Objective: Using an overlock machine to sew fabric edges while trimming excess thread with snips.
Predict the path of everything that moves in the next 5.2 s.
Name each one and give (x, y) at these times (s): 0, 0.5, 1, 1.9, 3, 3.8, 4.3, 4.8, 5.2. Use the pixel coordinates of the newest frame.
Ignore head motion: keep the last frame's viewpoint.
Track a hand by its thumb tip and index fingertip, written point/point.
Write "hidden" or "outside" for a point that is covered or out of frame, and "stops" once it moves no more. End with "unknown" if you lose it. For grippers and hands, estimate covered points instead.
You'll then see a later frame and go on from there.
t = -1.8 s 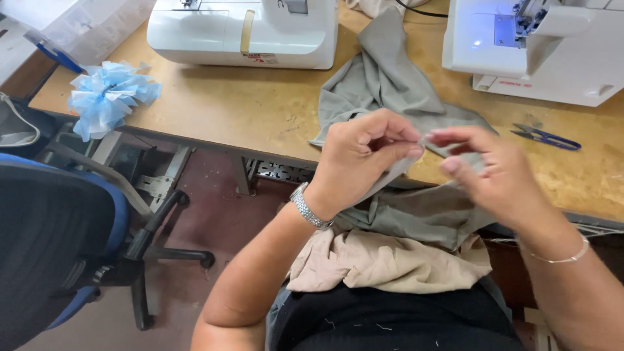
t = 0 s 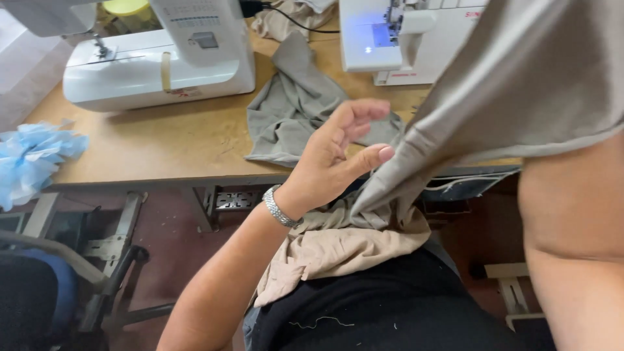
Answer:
grey fabric garment: hidden (430, 154) (415, 183) (335, 166) (341, 184) (335, 183) (336, 159) (340, 151) (337, 129)
left hand: (393, 152)/(389, 113) (377, 204)/(377, 182) (360, 221)/(359, 179) (291, 257)/(288, 251) (283, 230)/(273, 202) (297, 234)/(297, 220) (322, 225)/(315, 200) (328, 222)/(321, 197) (355, 202)/(355, 171)

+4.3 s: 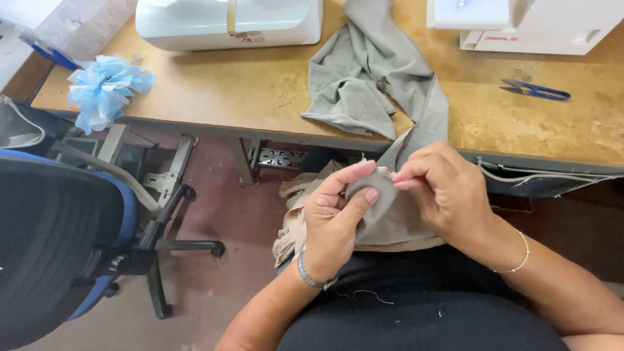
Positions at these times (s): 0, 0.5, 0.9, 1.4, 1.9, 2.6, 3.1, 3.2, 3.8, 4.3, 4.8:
grey fabric garment: (405, 122) (412, 113) (415, 87) (418, 74) (422, 57) (405, 30) (406, 18) (405, 20) (409, 19) stops
left hand: (376, 191)/(372, 164) (382, 188)/(379, 161) (420, 172)/(430, 136) (410, 130)/(417, 137) outside (493, 43)/outside (501, 40)/outside (502, 41)/outside (518, 33)/outside (523, 29)/outside (522, 32)/outside
right hand: (406, 172)/(406, 175) (438, 162)/(431, 166) (441, 198)/(437, 177) (476, 113)/(476, 134) (486, 38)/(473, 48) (471, 55)/(471, 69) (488, 64)/(487, 83) (489, 64)/(487, 83) (498, 65)/(497, 86) stops

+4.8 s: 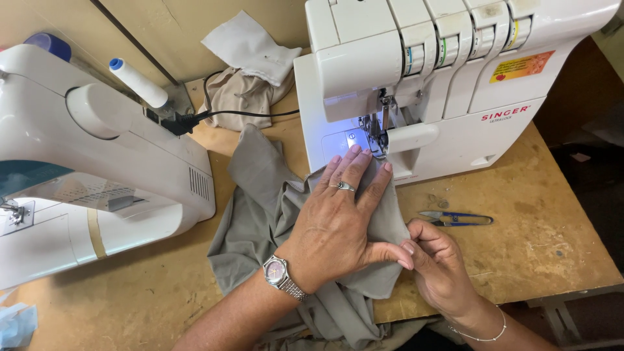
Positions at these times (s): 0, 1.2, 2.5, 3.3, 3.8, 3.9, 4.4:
blue thread snips: (457, 218) (457, 218) (457, 218) (457, 218) (457, 218) (457, 218) (433, 222)
grey fabric garment: (283, 229) (283, 225) (282, 228) (281, 224) (289, 264) (293, 269) (289, 262)
left hand: (412, 270)/(387, 167) (388, 280)/(396, 181) (394, 324)/(387, 211) (380, 287)/(392, 201) (374, 266)/(386, 183) (373, 262)/(385, 179) (366, 249)/(379, 169)
right hand: (407, 242)/(412, 257) (392, 242)/(396, 247) (396, 222)/(394, 245) (397, 236)/(389, 246) (413, 234)/(416, 228) (421, 231)/(423, 221) (433, 246)/(432, 215)

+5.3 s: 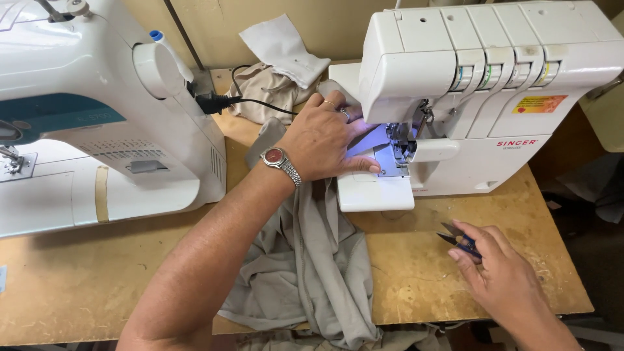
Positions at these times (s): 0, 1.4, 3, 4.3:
blue thread snips: (465, 245) (423, 263) hidden hidden
grey fabric garment: (307, 239) (291, 282) outside (250, 341)
left hand: (379, 173)/(357, 132) (246, 163)/(254, 184) outside (247, 319)/(214, 248)
right hand: (462, 253)/(456, 224) (433, 257)/(443, 242) (273, 264)/(274, 258) (289, 303)/(256, 303)

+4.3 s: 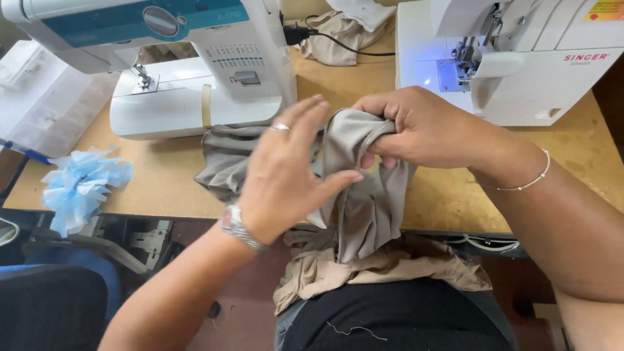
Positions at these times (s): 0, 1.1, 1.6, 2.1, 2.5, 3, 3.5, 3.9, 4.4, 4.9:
grey fabric garment: (341, 175) (255, 125) (237, 152) (220, 117) (265, 174) (268, 172) (288, 144) (318, 131) (327, 128) (329, 124)
right hand: (374, 147)/(348, 148) (411, 124)/(415, 121) (347, 156)/(336, 157) (430, 138)/(420, 131) (391, 218)/(383, 218) (408, 188)/(412, 190) (408, 178)/(414, 183) (445, 147)/(453, 144) (455, 144)/(446, 145) (450, 157)/(451, 159)

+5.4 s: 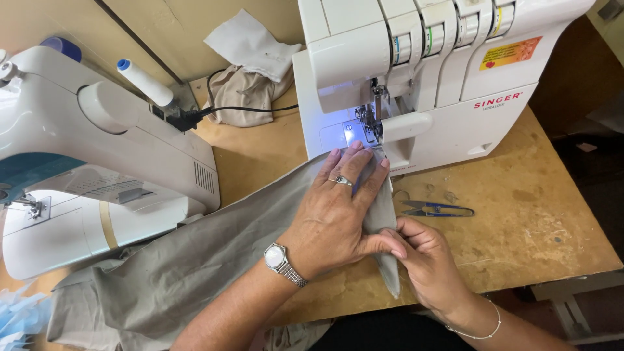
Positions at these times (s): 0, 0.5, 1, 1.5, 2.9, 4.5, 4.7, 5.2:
grey fabric garment: (219, 258) (220, 255) (222, 249) (224, 243) (198, 258) (184, 264) (193, 269) (204, 256)
left hand: (402, 257)/(385, 161) (401, 255)/(384, 159) (399, 254)/(381, 156) (391, 266)/(381, 167) (323, 136)/(324, 150) (319, 130)/(323, 179) (352, 147)/(343, 190) (399, 223)/(387, 191)
right hand: (385, 232)/(387, 253) (387, 230)/(389, 251) (388, 228)/(396, 242) (391, 230)/(382, 231) (364, 160)/(370, 140) (604, 214)/(612, 197) (408, 188)/(415, 159) (397, 161)/(403, 165)

